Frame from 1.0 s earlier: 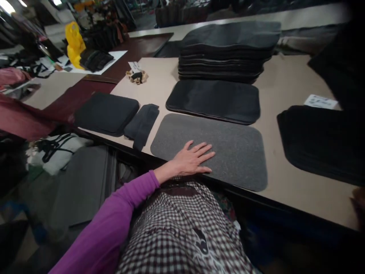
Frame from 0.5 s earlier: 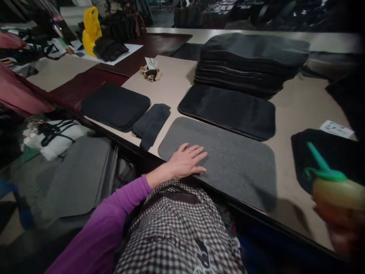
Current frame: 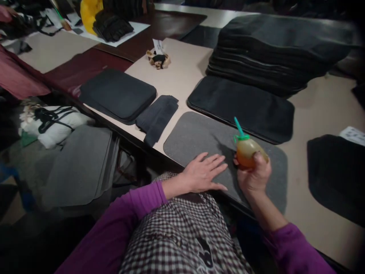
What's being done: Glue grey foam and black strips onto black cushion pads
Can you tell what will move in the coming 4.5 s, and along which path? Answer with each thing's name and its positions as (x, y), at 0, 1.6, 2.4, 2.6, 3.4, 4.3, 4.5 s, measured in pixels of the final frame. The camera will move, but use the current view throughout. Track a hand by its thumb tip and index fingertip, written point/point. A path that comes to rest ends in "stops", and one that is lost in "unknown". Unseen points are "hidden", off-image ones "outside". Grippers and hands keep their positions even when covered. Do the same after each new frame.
glue bottle with green nozzle: (249, 152) hidden (195, 142) (193, 147) (201, 160) (343, 252) outside
left hand: (226, 190)/(226, 164) (211, 175)/(213, 158) (210, 172)/(209, 158) (209, 172)/(209, 155) (178, 144)/(184, 143) (174, 145)/(182, 145) (173, 144)/(182, 143)

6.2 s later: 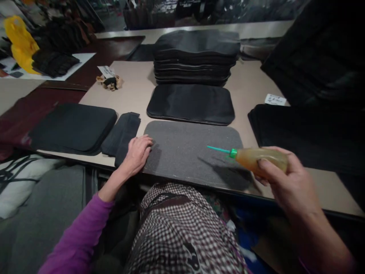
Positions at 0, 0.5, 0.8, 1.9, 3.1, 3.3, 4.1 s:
glue bottle with green nozzle: (258, 160) (183, 131) (166, 130) (228, 130) (280, 150) (251, 142) (185, 123)
left hand: (151, 149)/(156, 144) (174, 168)/(175, 148) stops
right hand: (257, 158)/(262, 151) (174, 135)/(180, 120) (158, 133)/(161, 121) (223, 132)/(233, 120) (280, 147)/(294, 142) unknown

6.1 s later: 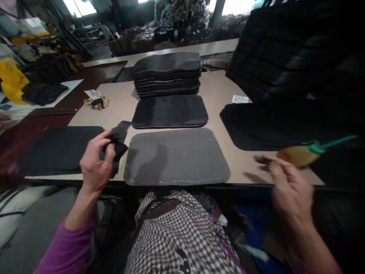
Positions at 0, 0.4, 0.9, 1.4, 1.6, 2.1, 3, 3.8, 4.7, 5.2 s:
black fabric strip: (117, 142) (215, 179) (197, 174) (195, 157) stops
black fabric strip: hidden hidden hidden hidden hidden hidden hidden hidden (146, 167) (148, 194)
left hand: (113, 148)/(113, 141) (204, 203)/(213, 191) (195, 144)/(189, 147) (189, 129)/(186, 130) (188, 130)/(185, 131) (189, 132)/(188, 132) (190, 136)/(189, 134) (154, 131)/(158, 126) (141, 193)/(152, 185) (139, 159)/(139, 161)
right hand: (271, 163)/(263, 157) (209, 173)/(200, 175) (201, 174)/(193, 169) (206, 169)/(204, 167) (206, 170)/(204, 168) (202, 173)/(204, 173) (202, 178)/(202, 177) (209, 185)/(207, 179) (145, 167)/(139, 166) (142, 179)/(142, 179)

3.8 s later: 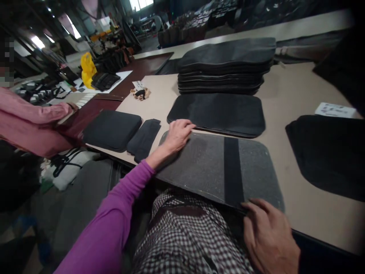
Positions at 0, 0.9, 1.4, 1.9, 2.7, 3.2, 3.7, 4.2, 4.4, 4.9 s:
black fabric strip: hidden (177, 168) (173, 194) (180, 158) (182, 156) (181, 156) (180, 160) stops
left hand: (190, 131)/(195, 127) (167, 191)/(180, 188) (171, 157)/(169, 158) (184, 132)/(184, 133) (188, 133)/(187, 134) (183, 138)/(184, 133) (184, 137)/(184, 136) unknown
right hand: (248, 213)/(245, 204) (177, 168)/(170, 164) (170, 178)/(169, 177) (178, 172)/(179, 170) (178, 174)/(180, 175) (175, 180)/(174, 180) (174, 199)/(175, 189) (296, 189)/(284, 188) (342, 181)/(327, 179) (332, 168)/(325, 169)

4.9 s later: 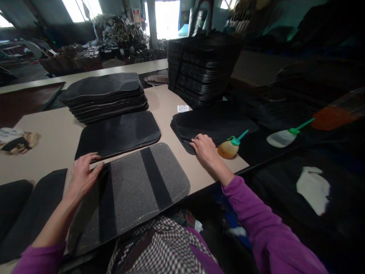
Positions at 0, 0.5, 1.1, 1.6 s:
left hand: (103, 163)/(102, 159) (145, 153)/(147, 150) (161, 148)/(162, 146) (191, 128)/(188, 132)
right hand: (191, 143)/(191, 144) (191, 134)/(192, 132) (197, 127)/(196, 130) (197, 131)/(193, 135)

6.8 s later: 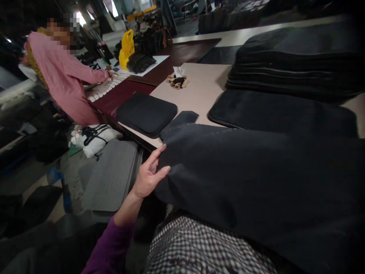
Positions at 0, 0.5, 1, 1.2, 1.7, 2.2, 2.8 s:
black fabric sheet: (257, 186) (196, 187) (93, 273) outside outside outside (130, 218)
left hand: (169, 169)/(165, 146) (124, 178)/(119, 154) outside outside (51, 237)/(66, 188) (92, 207)/(101, 173) (110, 198)/(109, 200)

